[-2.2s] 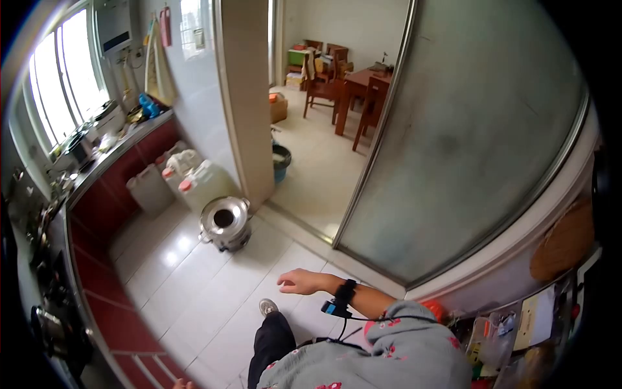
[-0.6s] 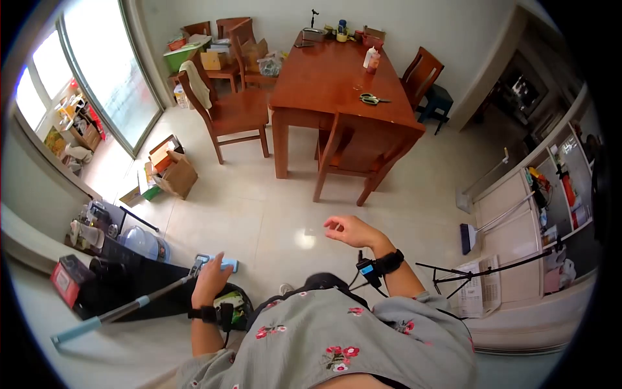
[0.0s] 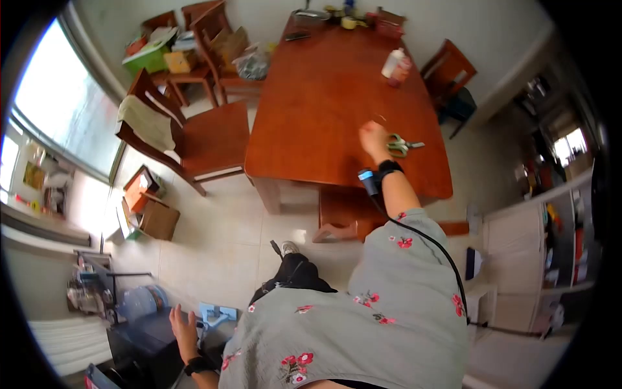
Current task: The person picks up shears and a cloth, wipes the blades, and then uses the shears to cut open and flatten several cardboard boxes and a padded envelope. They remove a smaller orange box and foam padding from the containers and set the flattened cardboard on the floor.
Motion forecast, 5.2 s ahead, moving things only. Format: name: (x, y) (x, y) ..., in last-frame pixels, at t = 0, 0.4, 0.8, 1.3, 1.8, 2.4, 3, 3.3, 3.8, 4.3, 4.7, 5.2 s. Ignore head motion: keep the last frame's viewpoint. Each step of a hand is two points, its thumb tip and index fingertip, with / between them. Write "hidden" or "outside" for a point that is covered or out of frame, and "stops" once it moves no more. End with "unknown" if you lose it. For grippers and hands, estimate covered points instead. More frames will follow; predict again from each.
green-handled kitchen shears: (403, 146) (400, 145) (396, 135) (98, 165) (79, 222) (76, 219) (75, 209) (84, 176) (93, 166) (118, 210) (142, 202) (140, 195)
cream cloth: (146, 124) (146, 124) (146, 124) (146, 124) (136, 127) (147, 127) (160, 101) (180, 92) (149, 94) (142, 108) stops
wooden dining chair: (199, 139) (199, 139) (199, 139) (199, 139) (194, 138) (189, 130) (188, 115) (201, 99) (187, 96) (173, 92) stops
left hand: (191, 314)/(177, 304) (182, 285)/(170, 281) (171, 250)/(163, 248) (108, 175)/(116, 170) (83, 226)/(87, 224) (77, 222)/(80, 221) (77, 210)/(80, 210) (88, 179)/(90, 179) (99, 167)/(101, 166) (122, 206)/(125, 206) (146, 199)/(147, 198) (146, 193)/(147, 191)
right hand: (363, 129)/(364, 130) (388, 139)/(396, 150) (390, 130)/(388, 140) (117, 171)/(114, 158) (112, 125)/(116, 121) (125, 126)/(131, 121) (147, 94)/(153, 89) (173, 78)/(180, 74) (145, 80)/(152, 80) (154, 79)/(160, 79) (165, 68)/(171, 65) (149, 76)/(157, 71)

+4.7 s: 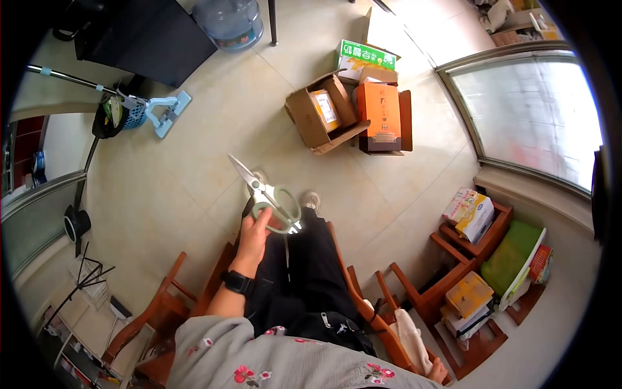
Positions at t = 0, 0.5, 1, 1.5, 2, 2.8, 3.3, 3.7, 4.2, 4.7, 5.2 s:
green-handled kitchen shears: (266, 197) (299, 185) (371, 314) outside outside (351, 363) (275, 339) (235, 318) (209, 312) (225, 319) (214, 310)
cream cloth: (411, 340) (413, 342) outside (412, 388) (434, 384) (460, 360) (418, 370) stops
left hand: (266, 209)/(273, 206) (298, 198)/(305, 198) (354, 320)/(372, 313) outside outside (360, 365)/(374, 363) (282, 340)/(290, 343) (245, 323)/(251, 327) (220, 317)/(230, 320) (237, 327)/(243, 328) (224, 315)/(231, 318)
right hand: (436, 358)/(430, 361) (445, 357)/(443, 357) (454, 388)/(450, 381) outside outside outside outside outside outside outside (279, 318)/(278, 311)

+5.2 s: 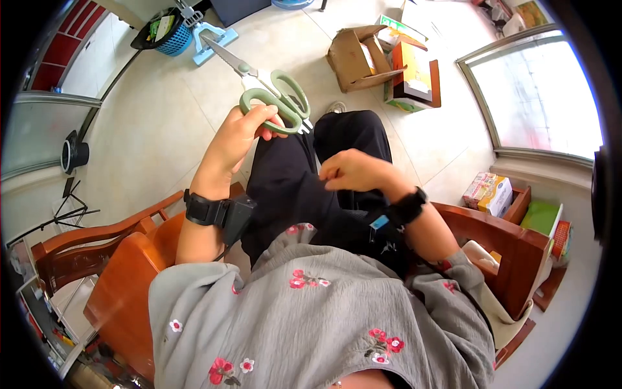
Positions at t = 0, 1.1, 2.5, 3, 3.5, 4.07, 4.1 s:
green-handled kitchen shears: (262, 88) (362, 96) (385, 75) (386, 76) (398, 65) (372, 40) (372, 39)
small cardboard box with yellow tape: (368, 58) (368, 58) (368, 58) (356, 60) (376, 51) (369, 28) (368, 28)
left hand: (271, 106)/(277, 121) (367, 135)/(339, 144) (370, 58)/(374, 54) (346, 53)/(342, 34) (358, 33)/(361, 20) (344, 13)/(342, 3) (344, 13)/(342, 3)
right hand: (329, 189)/(327, 181) (360, 127)/(363, 98) (381, 82)/(389, 82) (381, 80)/(387, 83) (390, 62)/(389, 69) (376, 40)/(357, 46) (376, 38)/(357, 46)

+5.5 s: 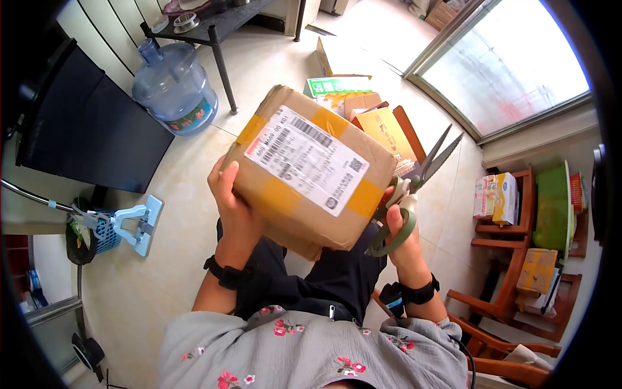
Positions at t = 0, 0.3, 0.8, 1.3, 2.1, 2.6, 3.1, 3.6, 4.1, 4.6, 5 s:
green-handled kitchen shears: (408, 190) (404, 181) (395, 191) (381, 259) (381, 266) (372, 269) (376, 255) (324, 181) (347, 201) (353, 203) (327, 194)
small cardboard box with yellow tape: (309, 170) (317, 176) (295, 193) (272, 202) (262, 191) (271, 209) (273, 214) (280, 216) (279, 251) (264, 247) (255, 256)
left hand: (265, 183)/(229, 159) (264, 206)/(240, 162) (260, 203)/(246, 163) (244, 197)/(248, 181) (233, 205)/(245, 196) (245, 210)/(259, 203) (246, 209)/(261, 200) (261, 213)/(264, 193) (257, 227)/(257, 213) (239, 227)/(252, 215) (218, 195)/(195, 188)
right hand: (391, 207)/(383, 187) (379, 193)/(369, 179) (385, 202)/(379, 205) (382, 292)/(389, 274) (384, 290)/(394, 286) (370, 295)/(391, 286) (369, 284)/(377, 271) (291, 216)/(324, 179) (324, 236)/(330, 207) (321, 240)/(330, 223) (295, 231)/(307, 215)

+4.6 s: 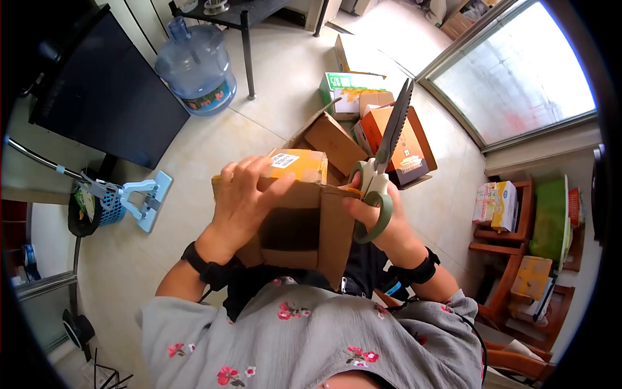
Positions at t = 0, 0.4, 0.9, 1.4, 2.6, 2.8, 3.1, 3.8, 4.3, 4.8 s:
green-handled kitchen shears: (377, 172) (357, 161) (376, 150) (345, 182) (370, 202) (369, 199) (366, 194) (366, 144) (377, 141) (419, 147)
small cardboard box with yellow tape: (292, 209) (284, 217) (285, 150) (280, 173) (228, 151) (245, 159) (255, 156) (282, 163) (283, 164) (296, 172)
left hand: (267, 191)/(284, 176) (254, 156)/(234, 146) (244, 177)/(263, 161) (228, 191)/(264, 168) (254, 216)/(235, 189) (254, 220)/(249, 195) (258, 219)/(257, 199) (260, 209)/(260, 184) (221, 190)/(233, 172) (215, 186)/(225, 169)
right hand: (347, 202)/(356, 189) (327, 191)/(338, 178) (341, 171)/(351, 154) (327, 204)/(346, 181) (354, 236)/(380, 216) (350, 234)/(377, 208) (345, 231)/(375, 202) (337, 179)/(361, 143) (345, 166)/(357, 155) (382, 168)/(392, 146)

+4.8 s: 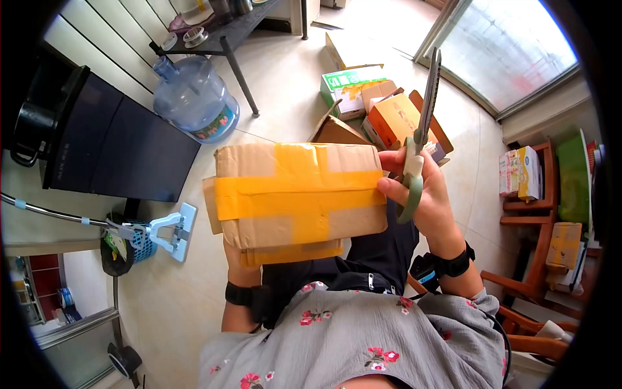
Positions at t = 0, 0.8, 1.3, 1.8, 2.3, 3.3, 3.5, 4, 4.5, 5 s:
green-handled kitchen shears: (417, 151) (384, 171) (342, 205) (390, 252) (383, 245) (394, 213) (388, 171) (377, 179) (370, 186) (375, 232)
small cardboard box with yellow tape: (299, 197) (292, 193) (269, 205) (252, 207) (249, 210) (245, 206) (266, 207) (275, 199) (280, 189) (239, 157)
left hand: (230, 221)/(237, 201) (227, 235)/(263, 186) (267, 242)/(260, 201) (186, 249)/(207, 210) (185, 254)/(204, 206) (227, 261)/(223, 212) (282, 283)/(260, 236) (266, 274)/(268, 238) (285, 261)/(278, 237) (228, 228)/(231, 204)
right hand: (381, 182)/(390, 154) (348, 209)/(363, 181) (328, 232)/(346, 205) (402, 283)/(383, 269) (382, 282)/(390, 261) (384, 244)/(377, 227) (365, 206)/(366, 183) (370, 212)/(356, 194) (331, 228)/(356, 181) (373, 273)/(354, 254)

